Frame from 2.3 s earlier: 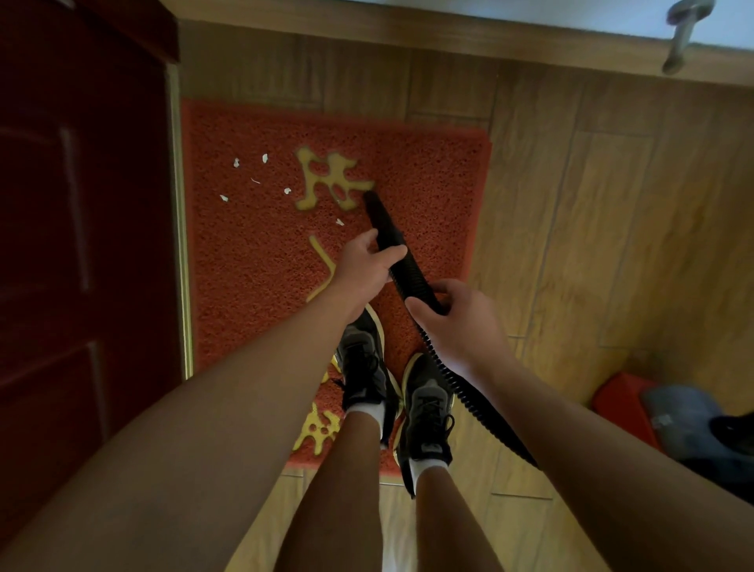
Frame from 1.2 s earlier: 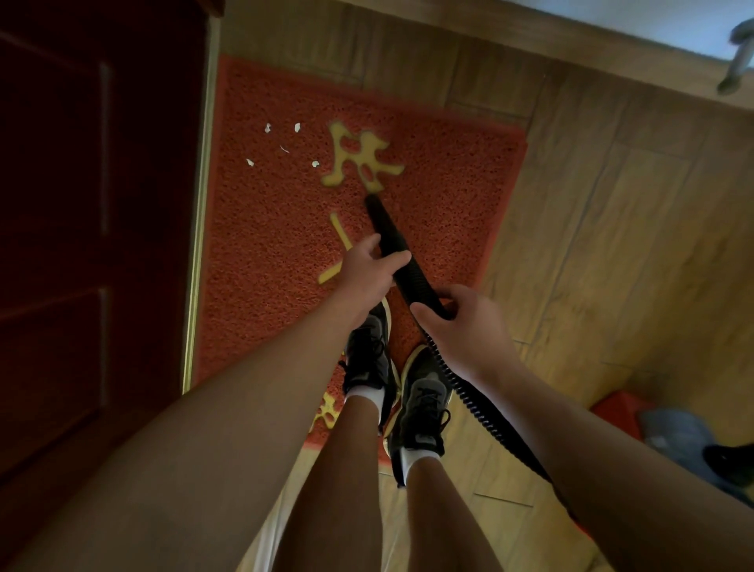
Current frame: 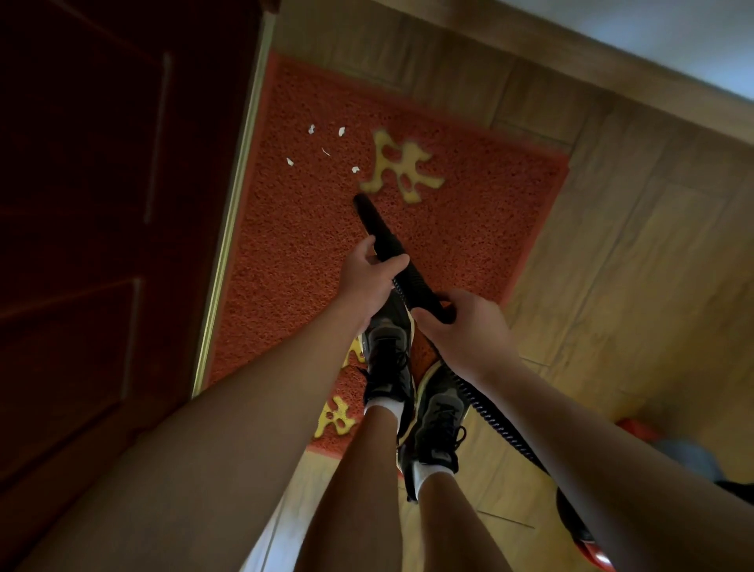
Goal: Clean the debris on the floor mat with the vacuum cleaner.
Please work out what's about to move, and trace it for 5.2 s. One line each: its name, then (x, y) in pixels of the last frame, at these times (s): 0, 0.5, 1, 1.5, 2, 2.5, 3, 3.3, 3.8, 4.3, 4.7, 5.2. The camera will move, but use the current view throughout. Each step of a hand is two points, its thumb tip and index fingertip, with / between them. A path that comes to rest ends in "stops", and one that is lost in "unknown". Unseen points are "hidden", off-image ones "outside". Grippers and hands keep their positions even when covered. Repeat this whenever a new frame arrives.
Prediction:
black vacuum cleaner hose with nozzle: (386, 243) (381, 220) (370, 202) (365, 185) (359, 178) (356, 176) (334, 170) (326, 169) stops
left hand: (406, 257)/(376, 238) (399, 235)/(371, 215) (390, 217)/(372, 200) (383, 200)/(380, 189) (378, 194)/(373, 183) (374, 194)/(371, 183) (353, 187)/(345, 175) (347, 188)/(341, 176) stops
right hand: (419, 305)/(429, 306) (409, 284)/(418, 273) (393, 268)/(404, 265) (389, 249)/(399, 254) (381, 243)/(396, 251) (380, 240)/(395, 250) (357, 232)/(371, 240) (353, 230)/(366, 237) (351, 230)/(366, 242) (349, 232)/(364, 239) (349, 230)/(365, 241) (348, 226)/(363, 233)

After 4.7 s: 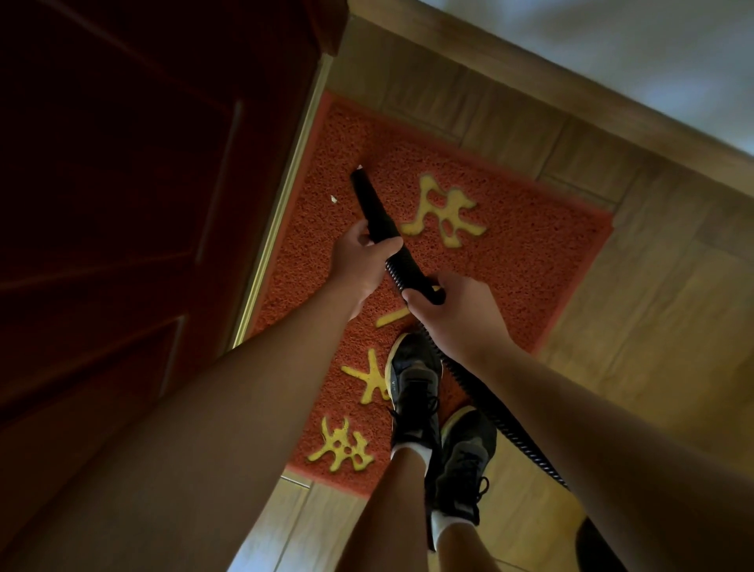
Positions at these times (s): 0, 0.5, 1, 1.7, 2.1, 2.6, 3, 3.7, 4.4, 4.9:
black vacuum cleaner hose with nozzle: (382, 225) (380, 223) (377, 242) (354, 260) (361, 245) (375, 249) (373, 282) (374, 371) (410, 426) (380, 480)
left hand: (398, 241)/(393, 227) (396, 237)/(392, 225) (393, 254)/(386, 242) (372, 270)/(367, 258) (381, 257)/(376, 244) (390, 262)/(385, 243) (383, 293)/(382, 279) (395, 367)/(386, 354) (426, 425)/(418, 414) (399, 474)/(390, 452)
right hand: (407, 291)/(420, 300) (406, 286)/(418, 291) (403, 307)/(416, 318) (381, 320)/(396, 323) (388, 309)/(400, 316) (395, 314)/(407, 318) (393, 350)/(410, 370) (404, 435)/(427, 461) (435, 491)/(455, 512) (405, 558)/(420, 568)

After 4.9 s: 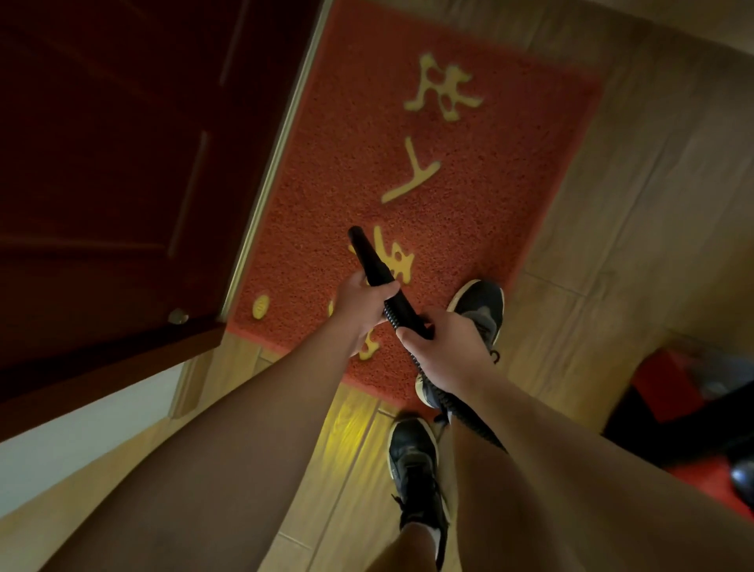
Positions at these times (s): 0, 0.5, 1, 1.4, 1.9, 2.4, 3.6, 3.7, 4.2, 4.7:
black vacuum cleaner hose with nozzle: (377, 271) (416, 343) (463, 414) (540, 465) (601, 487) (645, 497) (661, 491) (660, 493) (661, 494) (652, 492)
left hand: (397, 284)/(389, 273) (432, 360)/(414, 329) (478, 433)/(446, 393) (552, 475)/(533, 446) (612, 510)/(581, 461) (659, 525)/(635, 476) (673, 524)/(653, 473) (676, 526)/(655, 475) (676, 530)/(651, 474) (667, 526)/(644, 473)
right hand: (398, 325)/(414, 340) (437, 417)/(448, 418) (493, 503)/(499, 494) (568, 560)/(569, 551) outside/(624, 571) outside/(665, 569) (724, 523)/outside (724, 524)/outside (728, 528)/outside (712, 543)/(743, 525)

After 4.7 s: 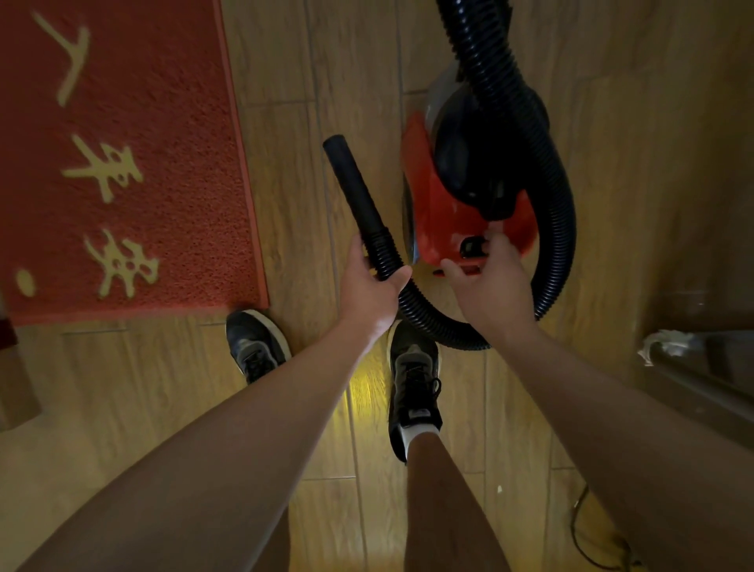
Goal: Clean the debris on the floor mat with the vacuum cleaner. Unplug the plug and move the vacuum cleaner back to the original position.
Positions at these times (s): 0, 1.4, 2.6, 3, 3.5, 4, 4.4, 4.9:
black vacuum cleaner hose with nozzle: (378, 242) (149, 246) (165, 263) (109, 251) (156, 301) stops
left hand: (407, 267)/(378, 230) (187, 252)/(168, 239) (175, 258)/(189, 261) (160, 237)/(156, 228) (47, 192)/(51, 163) outside unknown
right hand: (443, 258)/(480, 229) (192, 147)/(226, 121) (168, 137)/(204, 116) (155, 116)/(198, 105) (98, 84)/(154, 65) unknown

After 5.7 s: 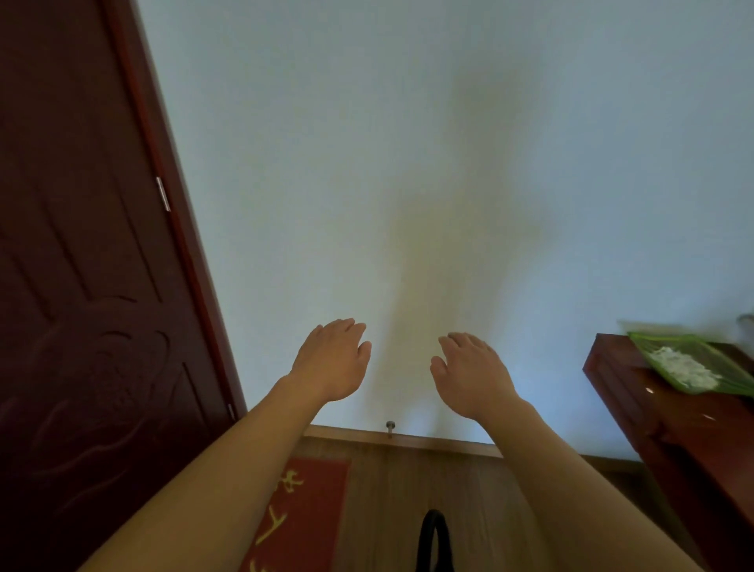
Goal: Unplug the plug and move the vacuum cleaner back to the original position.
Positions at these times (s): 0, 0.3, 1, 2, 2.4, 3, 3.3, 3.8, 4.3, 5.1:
left hand: (366, 340)/(361, 319) (391, 340)/(389, 321) (451, 381)/(461, 355) unknown
right hand: (437, 353)/(442, 342) (462, 358)/(468, 348) (537, 432)/(563, 420) unknown

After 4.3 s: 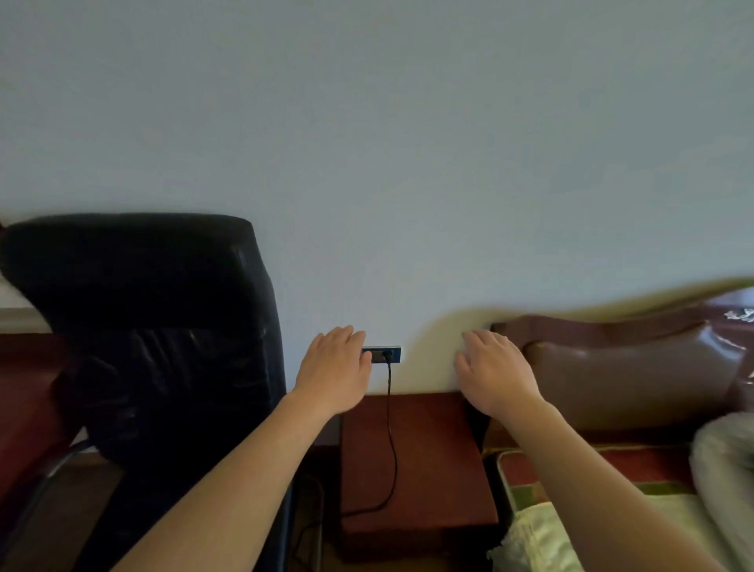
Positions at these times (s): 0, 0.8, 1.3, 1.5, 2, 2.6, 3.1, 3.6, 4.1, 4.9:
left hand: (366, 348)/(362, 334) (371, 360)/(363, 348) (384, 394)/(376, 386) (391, 400)/(383, 398) (392, 403)/(386, 412) (395, 404)/(390, 401) (393, 406)/(387, 404) (385, 405)/(384, 404) (388, 417)/(386, 417) (378, 431)/(377, 427)
right hand: (463, 349)/(465, 349) (419, 345)/(421, 344) (405, 359)/(407, 359) (405, 362)/(407, 362) (400, 359)/(401, 368) (388, 355)/(387, 366) (388, 357)/(384, 365) (389, 357)/(384, 363) (387, 374)/(383, 381) (383, 367)/(378, 374)

